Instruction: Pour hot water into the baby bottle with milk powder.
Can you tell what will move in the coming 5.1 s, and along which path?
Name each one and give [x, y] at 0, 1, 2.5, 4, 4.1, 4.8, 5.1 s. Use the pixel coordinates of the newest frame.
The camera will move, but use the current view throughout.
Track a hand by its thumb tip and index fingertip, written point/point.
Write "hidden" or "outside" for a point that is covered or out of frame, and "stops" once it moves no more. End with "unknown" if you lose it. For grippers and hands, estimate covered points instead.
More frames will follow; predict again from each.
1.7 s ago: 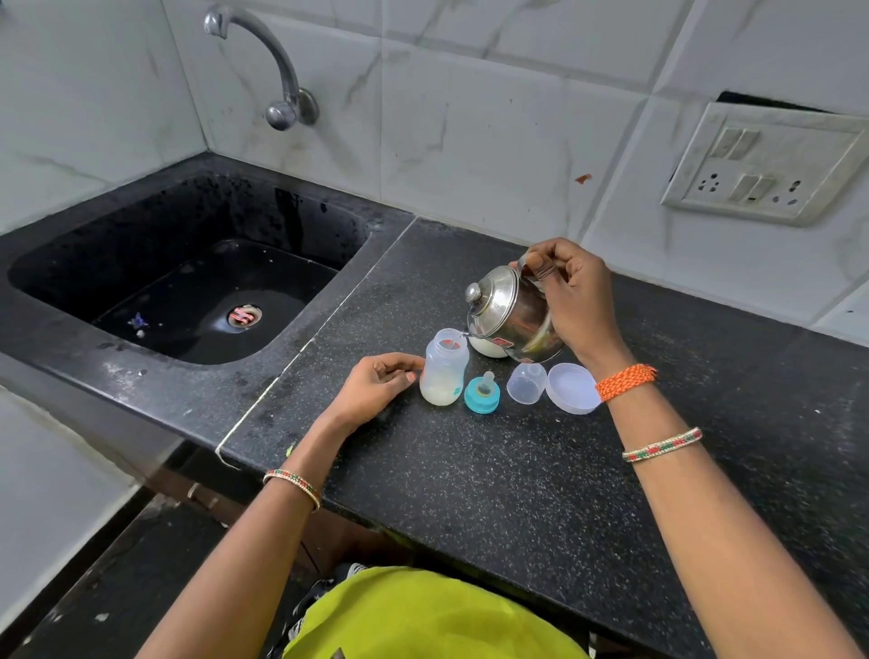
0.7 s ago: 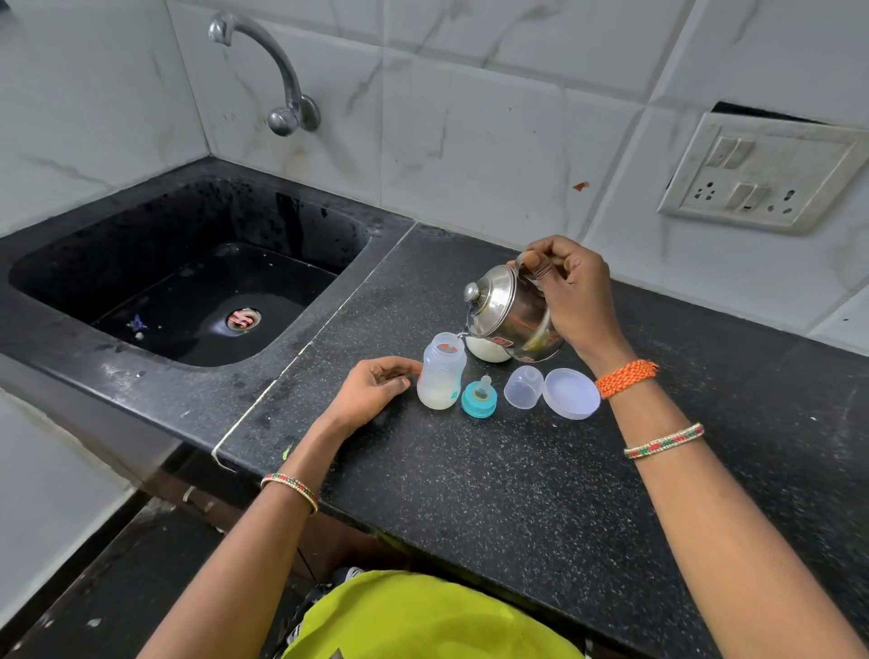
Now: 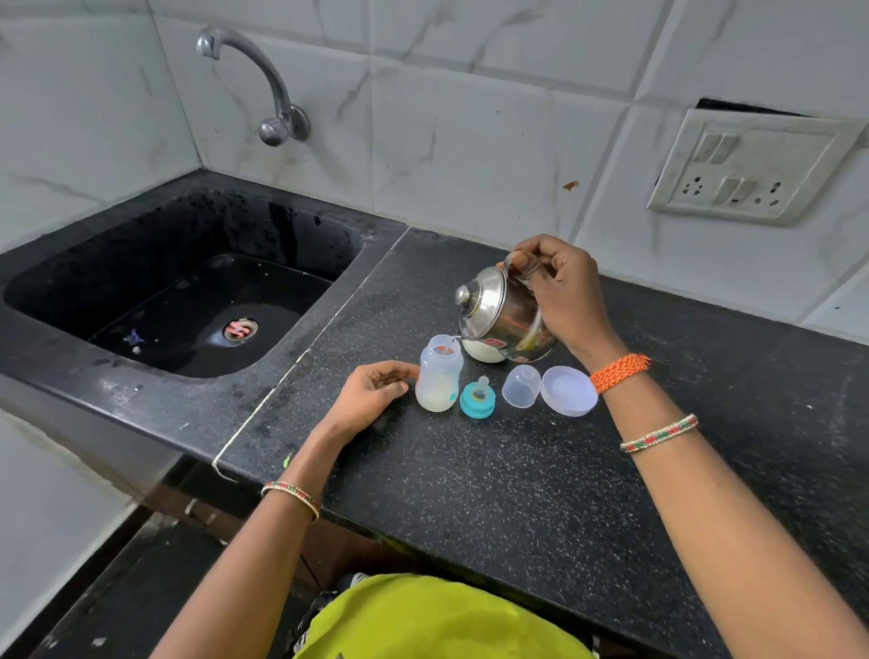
small steel kettle: [505, 315] [500, 315] [490, 323] [500, 324] [498, 323] [484, 320] [487, 319]
right hand: [512, 253]/[506, 261] [499, 253]/[497, 261] [478, 262]/[478, 267] [503, 259]/[499, 266] [499, 258]/[497, 264] [472, 261]/[470, 267] [481, 261]/[478, 267]

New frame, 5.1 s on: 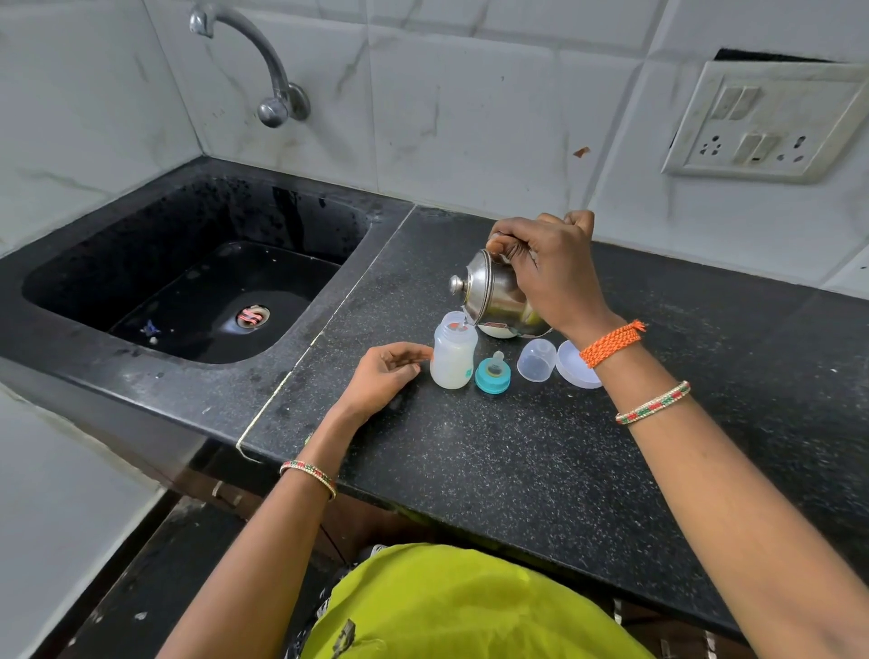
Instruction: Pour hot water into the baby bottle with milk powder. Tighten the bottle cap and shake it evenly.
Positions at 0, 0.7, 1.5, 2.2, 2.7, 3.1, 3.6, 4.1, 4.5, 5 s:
small steel kettle: [501, 292] [523, 303] [582, 222] [562, 232] stops
teal bottle ring with nipple: [493, 375] [493, 375] [493, 375] [493, 375] [493, 375] [491, 375] [462, 319] [452, 311] [451, 322] [457, 320]
left hand: [411, 370]/[434, 355] [424, 343]/[435, 321] [567, 222]/[566, 198] [538, 228]/[539, 200] [511, 202]/[504, 163] [468, 316]/[448, 285] [468, 367]/[458, 334] stops
right hand: [493, 232]/[490, 239] [569, 252]/[552, 258] [621, 209]/[616, 203] [609, 222]/[608, 215] [589, 260]/[572, 241] [485, 389]/[486, 351] [461, 329]/[460, 299] [433, 316]/[468, 294] [457, 330]/[451, 299] [457, 310]/[446, 287]

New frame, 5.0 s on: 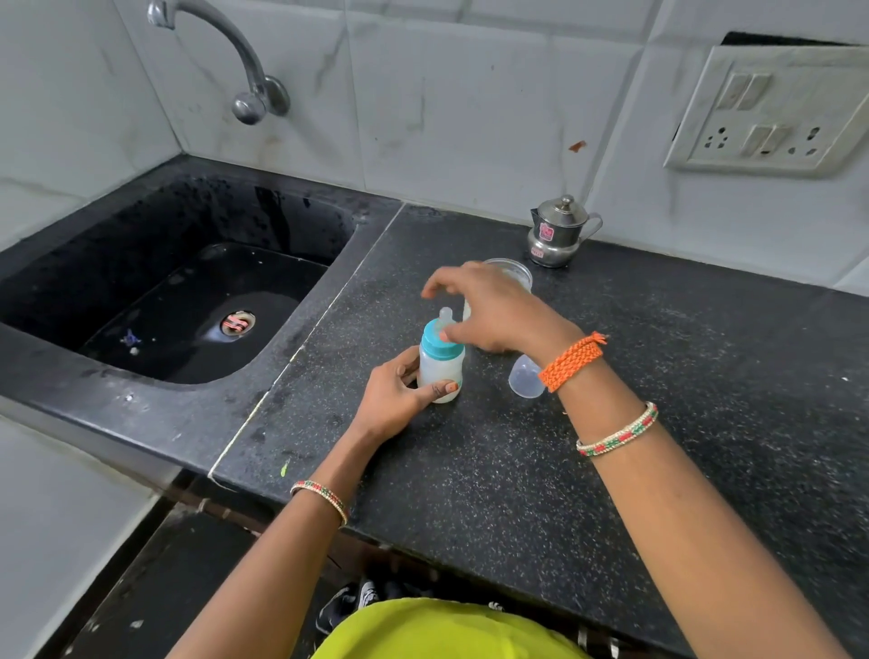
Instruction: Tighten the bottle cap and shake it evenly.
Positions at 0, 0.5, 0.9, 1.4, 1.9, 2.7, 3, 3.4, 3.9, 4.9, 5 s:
clear bottle cap: [527, 378] [527, 378] [527, 378] [527, 378] [527, 378] [527, 378] [527, 378] [517, 377] [457, 318] [445, 328] [443, 331]
left hand: [455, 386]/[446, 352] [453, 385]/[444, 351] [452, 384]/[443, 350] [448, 381]/[443, 350] [437, 391]/[441, 358] [447, 393]/[448, 356] [452, 390]/[446, 349] [458, 394]/[439, 348] [461, 390]/[444, 351] [450, 389]/[441, 356] [451, 389]/[442, 361]
right hand: [440, 328]/[428, 303] [430, 332]/[438, 286] [423, 340]/[444, 296] [420, 344]/[444, 314] [407, 331]/[421, 344] [420, 330]/[440, 336] [426, 329]/[453, 320] [513, 386]/[515, 353] [441, 320]/[462, 293] [423, 333]/[439, 312] [425, 337]/[440, 309]

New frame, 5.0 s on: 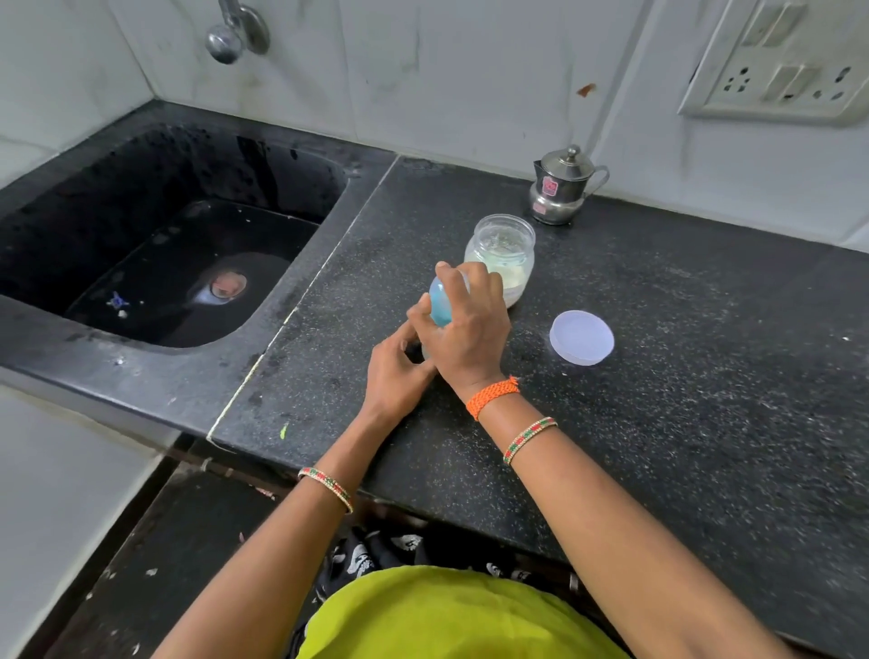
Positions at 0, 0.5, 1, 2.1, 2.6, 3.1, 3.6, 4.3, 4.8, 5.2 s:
printed baby bottle: [432, 347] [443, 337] [605, 188] [632, 131] [649, 108] [647, 4] outside [580, 75] outside [550, 133]
teal bottle ring with nipple: [440, 306] [443, 306] [698, 192] [707, 114] [720, 110] outside outside outside outside [628, 57]
clear bottle cap: [443, 292] [450, 287] [734, 199] [737, 106] [746, 116] outside outside outside outside [669, 13]
left hand: [450, 351]/[441, 323] [448, 365]/[441, 316] [392, 331]/[401, 307] [415, 283]/[429, 281] [427, 279]/[434, 276] [584, 4]/[612, 35] [579, 84]/outside [536, 179]/[537, 143] [520, 274]/[489, 198] [514, 286]/[489, 237]
right hand: [424, 298]/[439, 269] [419, 340]/[445, 269] [607, 170]/[712, 179] [650, 113]/[723, 94] [673, 87]/[729, 96] outside outside [598, 29]/outside outside [593, 82]/outside

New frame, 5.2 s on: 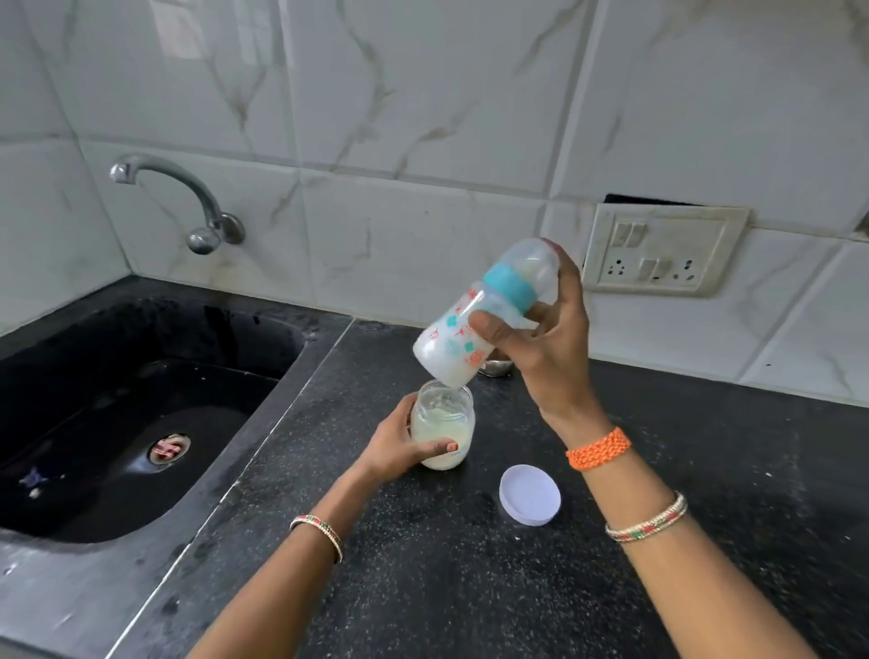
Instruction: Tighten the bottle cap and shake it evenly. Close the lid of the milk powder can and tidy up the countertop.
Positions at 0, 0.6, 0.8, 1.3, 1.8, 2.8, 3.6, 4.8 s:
printed baby bottle: [460, 338] [475, 351] [498, 329] [519, 389] [505, 450] [518, 419] [509, 438] [509, 438]
teal bottle ring with nipple: [511, 287] [523, 299] [553, 283] [575, 369] [542, 414] [532, 393] [517, 411] [517, 411]
clear bottle cap: [532, 262] [546, 275] [578, 265] [600, 361] [558, 396] [542, 372] [525, 384] [525, 384]
lavender jar lid: [530, 495] [530, 495] [530, 495] [530, 495] [530, 495] [530, 495] [513, 483] [437, 395]
left hand: [457, 448]/[432, 398] [451, 474]/[426, 417] [450, 476]/[426, 419] [454, 482]/[423, 416] [409, 486]/[410, 487] [406, 488]/[411, 488] [415, 488]/[403, 453] [462, 443]/[430, 395]
right hand: [487, 304]/[548, 248] [499, 318]/[544, 262] [531, 297]/[568, 258] [534, 382]/[575, 351] [510, 436]/[541, 390] [505, 409]/[540, 373] [497, 509]/[533, 455] [421, 419]/[438, 383]

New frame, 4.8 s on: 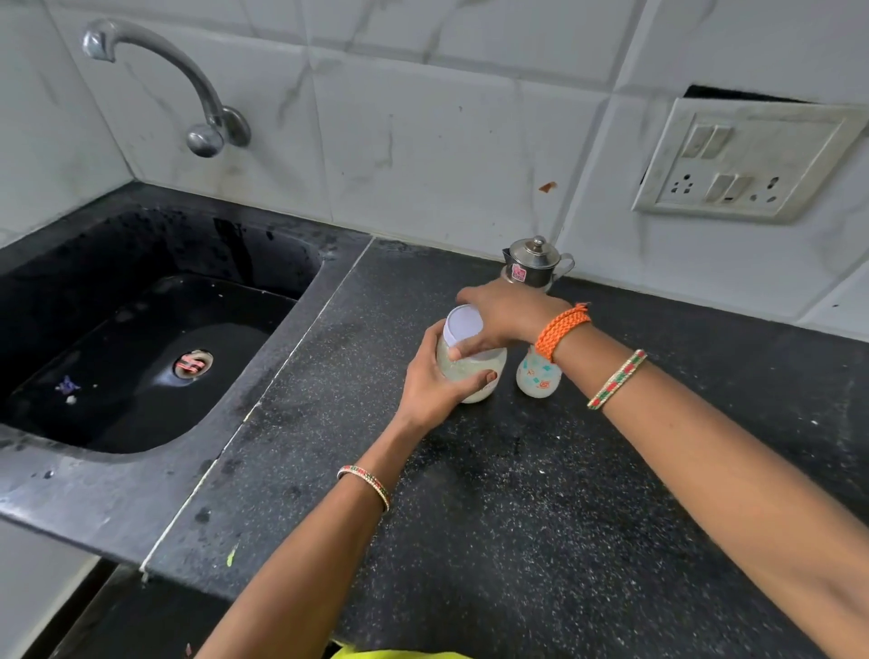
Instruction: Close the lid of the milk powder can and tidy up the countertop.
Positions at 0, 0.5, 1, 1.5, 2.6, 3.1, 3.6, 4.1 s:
lavender jar lid: [467, 325] [470, 336] [473, 334] [471, 331] [472, 333] [470, 332] [453, 305] [577, 184]
clear milk powder jar: [471, 363] [469, 369] [469, 368] [470, 366] [469, 367] [470, 369] [460, 347] [569, 246]
left hand: [492, 376]/[459, 324] [489, 377]/[461, 327] [488, 378]/[461, 330] [488, 378]/[460, 328] [488, 382]/[457, 331] [490, 377]/[456, 330] [470, 337]/[434, 308] [553, 210]/[550, 204]
right hand: [449, 350]/[468, 311] [460, 355]/[439, 325] [495, 359]/[442, 331] [486, 361]/[437, 322] [445, 319]/[492, 318] [450, 350]/[459, 318] [454, 334]/[454, 285] [566, 253]/[565, 209]

